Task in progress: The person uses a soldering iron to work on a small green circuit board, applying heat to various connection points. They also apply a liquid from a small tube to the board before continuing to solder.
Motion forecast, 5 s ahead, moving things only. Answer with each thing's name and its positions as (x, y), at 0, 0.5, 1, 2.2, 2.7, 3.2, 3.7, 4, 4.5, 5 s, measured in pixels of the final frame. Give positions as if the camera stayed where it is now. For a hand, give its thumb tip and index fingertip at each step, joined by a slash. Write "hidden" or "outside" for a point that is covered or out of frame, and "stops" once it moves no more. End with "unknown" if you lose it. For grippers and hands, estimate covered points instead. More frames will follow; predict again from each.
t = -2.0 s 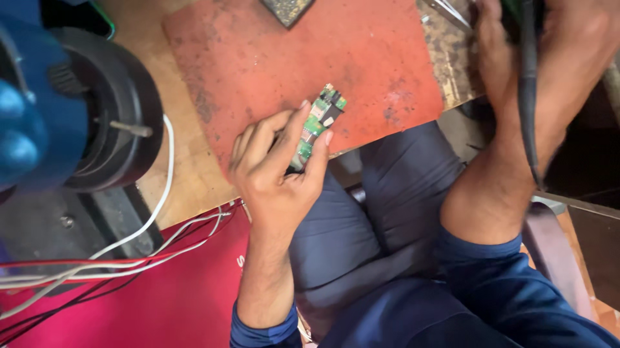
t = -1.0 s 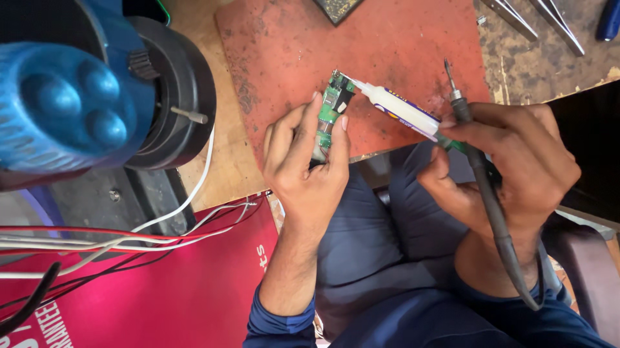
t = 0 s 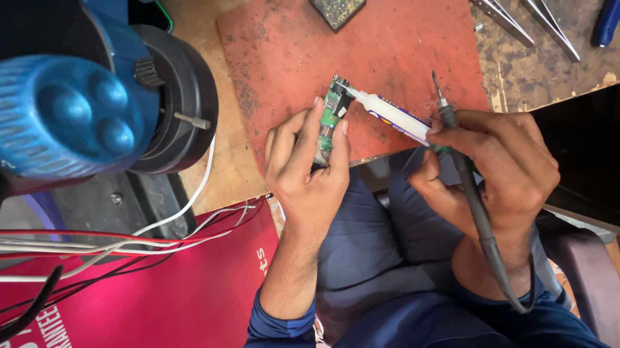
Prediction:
small green circuit board: (330, 118) (331, 117) (330, 118) (337, 127) (341, 127) (345, 124) stops
soldering iron with dark handle: (467, 179) (466, 180) (510, 184) (542, 138) (508, 183) (448, 183) (438, 183) (435, 184) stops
white flux tube with green plunger: (397, 118) (396, 118) (434, 104) (584, 24) stops
left hand: (338, 126)/(318, 99) (339, 124)/(318, 99) (337, 125)/(318, 98) (332, 133)/(326, 108) (337, 132)/(333, 110) (338, 127)/(335, 107) stops
right hand: (430, 149)/(439, 128) (423, 149)/(437, 130) (457, 145)/(487, 121) (482, 111)/(479, 121) (456, 134)/(460, 122) (400, 138)/(409, 125) (392, 135)/(404, 125) (387, 137)/(402, 126) (381, 136)/(397, 124) (386, 136)/(397, 124)

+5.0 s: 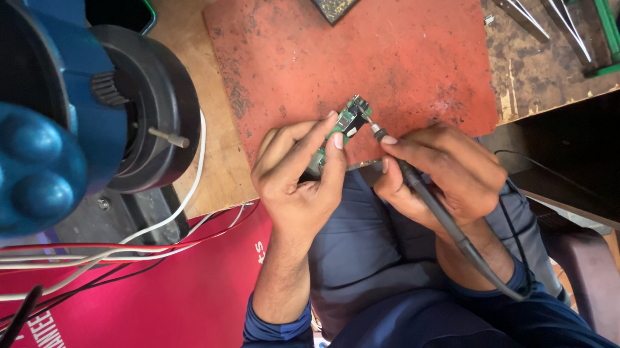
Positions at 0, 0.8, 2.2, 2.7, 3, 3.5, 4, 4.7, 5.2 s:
small green circuit board: (340, 131) (340, 131) (340, 130) (340, 131) (341, 131) (341, 132) (340, 122) (344, 116) (346, 115)
soldering iron with dark handle: (430, 200) (436, 201) (434, 200) (435, 202) (433, 200) (433, 199) (446, 195) (431, 175) (429, 173)
left hand: (334, 135)/(331, 115) (335, 135)/(331, 112) (334, 134)/(332, 113) (335, 135)/(330, 113) (335, 136)/(331, 114) (334, 136)/(332, 116) (338, 130)/(327, 105) (346, 121)/(335, 95) (349, 120)/(338, 93)
right hand: (383, 149)/(394, 137) (389, 148)/(402, 138) (384, 149)/(396, 137) (387, 145)/(397, 136) (385, 144)/(392, 136) (385, 145)/(389, 133) (392, 143)/(405, 128) (390, 137)/(399, 122) (388, 141)/(396, 123)

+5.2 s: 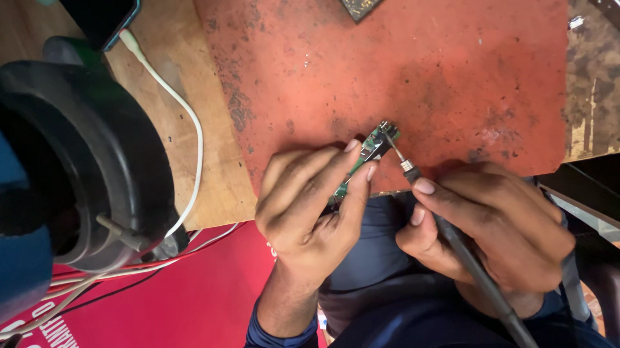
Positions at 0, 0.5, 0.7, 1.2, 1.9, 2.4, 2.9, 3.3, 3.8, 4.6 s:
soldering iron with dark handle: (460, 246) (464, 251) (464, 249) (465, 247) (480, 247) stops
right hand: (412, 193)/(424, 176) (416, 195)/(428, 180) (414, 195)/(427, 180) (415, 192)/(427, 176) (423, 201)/(440, 174) (418, 199)/(428, 173) (418, 196)/(429, 171) (423, 195)/(434, 172) stops

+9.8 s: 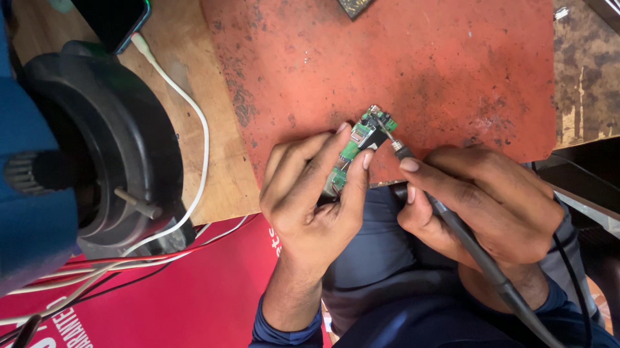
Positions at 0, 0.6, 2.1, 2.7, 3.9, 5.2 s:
soldering iron with dark handle: (458, 228) (459, 227) (465, 230) (466, 232) (468, 236) (474, 232)
right hand: (405, 181)/(414, 160) (409, 177)/(416, 157) (409, 184)/(425, 162) (411, 183)/(423, 160) (415, 183)/(427, 166) (431, 187)/(445, 175)

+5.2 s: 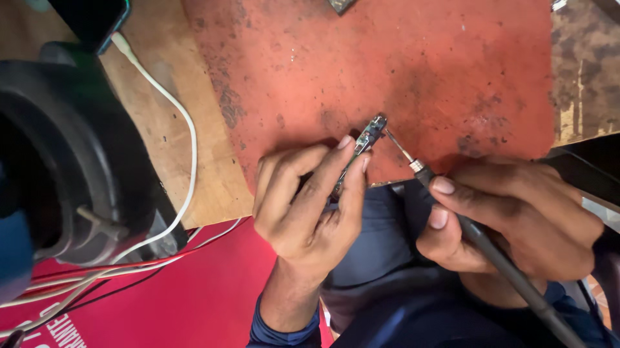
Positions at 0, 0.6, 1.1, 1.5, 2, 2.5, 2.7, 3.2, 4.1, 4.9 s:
soldering iron with dark handle: (480, 239) (466, 233) (468, 234) (468, 232) (467, 233) (467, 233) (467, 233) (468, 233) (468, 232) (487, 240)
left hand: (361, 151)/(347, 139) (357, 151)/(347, 138) (358, 151)/(348, 139) (361, 149)/(349, 139) (358, 151)/(348, 139) (359, 151)/(344, 136) (357, 151)/(344, 138) (358, 151)/(344, 138) (357, 149)/(345, 138) (356, 152)/(334, 129)
right hand: (433, 191)/(448, 178) (426, 193)/(435, 176) (423, 188)/(439, 179) (425, 182)/(438, 174) (426, 188)/(436, 175) (423, 186)/(435, 176) (420, 187)/(430, 175) (423, 190)/(435, 173) (422, 194)/(433, 176) (444, 195)/(453, 172)

